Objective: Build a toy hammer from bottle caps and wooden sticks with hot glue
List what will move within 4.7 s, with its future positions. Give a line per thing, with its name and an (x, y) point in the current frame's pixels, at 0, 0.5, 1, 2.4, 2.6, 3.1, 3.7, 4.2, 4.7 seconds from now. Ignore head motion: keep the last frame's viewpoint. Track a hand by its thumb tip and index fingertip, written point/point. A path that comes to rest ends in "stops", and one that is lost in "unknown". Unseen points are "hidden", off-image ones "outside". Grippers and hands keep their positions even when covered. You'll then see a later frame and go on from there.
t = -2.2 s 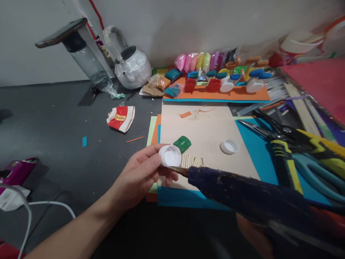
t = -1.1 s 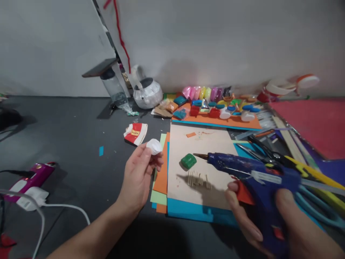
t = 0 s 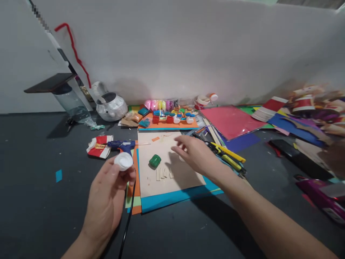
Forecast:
white bottle cap: (123, 161) (152, 174) (153, 176) (164, 186) (161, 184) (165, 184) (168, 185) stops
white bottle cap: (182, 157) (182, 157) (176, 155) (173, 183) (179, 180) (179, 183) (179, 183) (177, 185) (177, 185)
left hand: (120, 160)/(126, 160) (152, 173)/(153, 172) (152, 172)/(154, 172) (164, 184)/(167, 179) (162, 182)/(164, 179) (162, 183)/(166, 179) (166, 187)/(169, 179) (171, 190)/(171, 181) (171, 190)/(171, 180)
right hand: (172, 149)/(172, 144) (185, 161)/(185, 154) (174, 159)/(173, 155) (174, 188)/(175, 191) (178, 184)/(179, 181) (179, 188)/(172, 170) (176, 190)/(176, 179) (175, 195)/(177, 184) (174, 195)/(177, 184)

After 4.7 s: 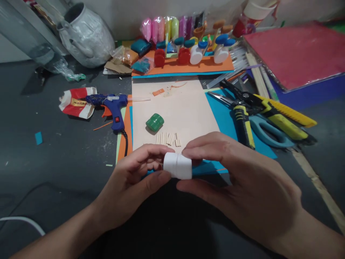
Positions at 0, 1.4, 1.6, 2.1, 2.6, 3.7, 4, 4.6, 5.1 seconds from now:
white bottle cap: (170, 165) (169, 164) (166, 161) (167, 161) (166, 162) (167, 163) (167, 162) (189, 128) (207, 119)
white bottle cap: (185, 167) (183, 165) (179, 163) (180, 162) (179, 162) (181, 161) (180, 161) (199, 130) (214, 121)
left hand: (173, 170)/(176, 153) (170, 167)/(173, 154) (166, 160)/(169, 149) (170, 166)/(170, 153) (164, 159)/(168, 157) (170, 166)/(167, 154) (169, 164)/(168, 158) (152, 155)/(153, 144) (153, 129)/(166, 113)
right hand: (178, 179)/(184, 162) (176, 180)/(180, 156) (181, 173)/(177, 155) (182, 168)/(182, 160) (179, 172)/(176, 157) (180, 165)/(181, 162) (178, 166)/(183, 165) (199, 135)/(199, 131) (217, 125)/(218, 126)

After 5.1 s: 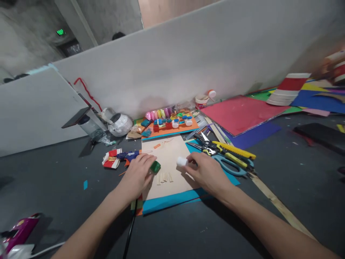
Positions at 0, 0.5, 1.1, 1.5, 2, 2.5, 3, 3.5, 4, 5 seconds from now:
white bottle cap: (180, 161) (188, 153) (189, 161) stops
white bottle cap: (184, 162) (192, 154) (192, 161) stops
joined green bottle caps: (155, 168) (168, 159) (180, 162) (180, 163) (180, 163) (180, 163) (180, 163) (180, 163) (180, 163) (184, 159)
left hand: (151, 170)/(158, 160) (166, 164)/(169, 155) (178, 167)/(178, 154) (162, 156)/(179, 154) (158, 183)/(157, 167) (162, 183)/(164, 180) (167, 182)/(166, 178) (161, 185)/(159, 180) (157, 181)/(157, 174) (160, 185)/(159, 175)
right hand: (185, 164)/(188, 164) (193, 156)/(196, 157) (192, 162)/(195, 154) (163, 209)/(160, 163) (191, 154)/(187, 147) (174, 180)/(174, 179) (175, 179)/(173, 177) (171, 182)/(170, 178) (167, 181)/(167, 183) (192, 162)/(187, 151)

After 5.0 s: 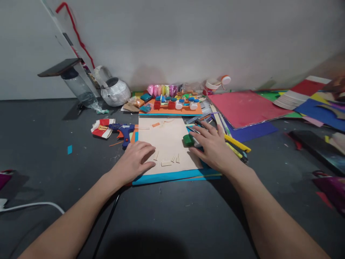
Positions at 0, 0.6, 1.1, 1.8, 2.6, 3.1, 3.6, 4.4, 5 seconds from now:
joined green bottle caps: (188, 140) (172, 146) (158, 154) (148, 145) (153, 154) (153, 155) (151, 153) stops
left hand: (155, 162)/(155, 152) (155, 158)/(155, 147) (162, 164)/(162, 148) (148, 151)/(148, 143) (157, 158)/(156, 151) (158, 159)/(158, 152) (156, 157)/(155, 150) stops
right hand: (191, 145)/(189, 134) (175, 152)/(174, 145) (164, 162)/(160, 151) (171, 163)/(169, 157) (172, 155)/(172, 156) (174, 154)/(174, 155) (178, 155)/(176, 155) (171, 157)/(173, 151) (179, 153)/(181, 149)

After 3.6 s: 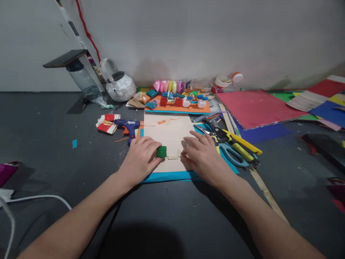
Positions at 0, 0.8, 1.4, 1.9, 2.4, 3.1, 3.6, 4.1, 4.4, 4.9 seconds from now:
joined green bottle caps: (161, 152) (161, 152) (161, 151) (161, 151) (160, 150) (160, 150) (156, 146) (155, 141) (154, 141) (162, 152)
left hand: (164, 156)/(163, 149) (164, 157)/(162, 148) (163, 156)/(161, 147) (163, 155)/(161, 147) (162, 154)/(161, 147) (162, 155)/(160, 146) (156, 150)/(157, 142) (152, 147)/(155, 137) (152, 149)/(155, 136) (161, 158)/(164, 148)
right hand: (185, 154)/(183, 154) (179, 156)/(181, 150) (186, 153)/(189, 148) (179, 154)/(179, 153) (190, 151)/(190, 151) (184, 152)/(185, 153) (178, 152)/(176, 149) (160, 155)/(159, 145) (163, 154)/(162, 145) (181, 155)/(174, 152)

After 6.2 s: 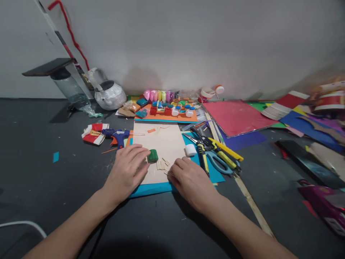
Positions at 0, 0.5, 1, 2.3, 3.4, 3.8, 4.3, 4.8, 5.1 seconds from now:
short wooden stick: (166, 173) (164, 174) (159, 177) (157, 168) (154, 164) (161, 168) (179, 151) (174, 160) (163, 171)
short wooden stick: hidden hidden (158, 177) (155, 169) (153, 164) (160, 171) (149, 160) (155, 168) (154, 172)
left hand: (147, 162)/(151, 153) (158, 175)/(161, 166) (160, 177)/(160, 178) (154, 168)/(156, 171) (150, 164)/(151, 167) (156, 171)/(156, 175) (147, 162)/(149, 160) (154, 168)/(153, 172) (157, 172)/(157, 170)
right hand: (171, 173)/(173, 177) (168, 173)/(168, 179) (162, 176)/(163, 183) (164, 173)/(165, 177) (180, 156)/(178, 145) (164, 168)/(165, 176) (181, 153)/(181, 160) (170, 163)/(169, 169) (165, 171)/(166, 179)

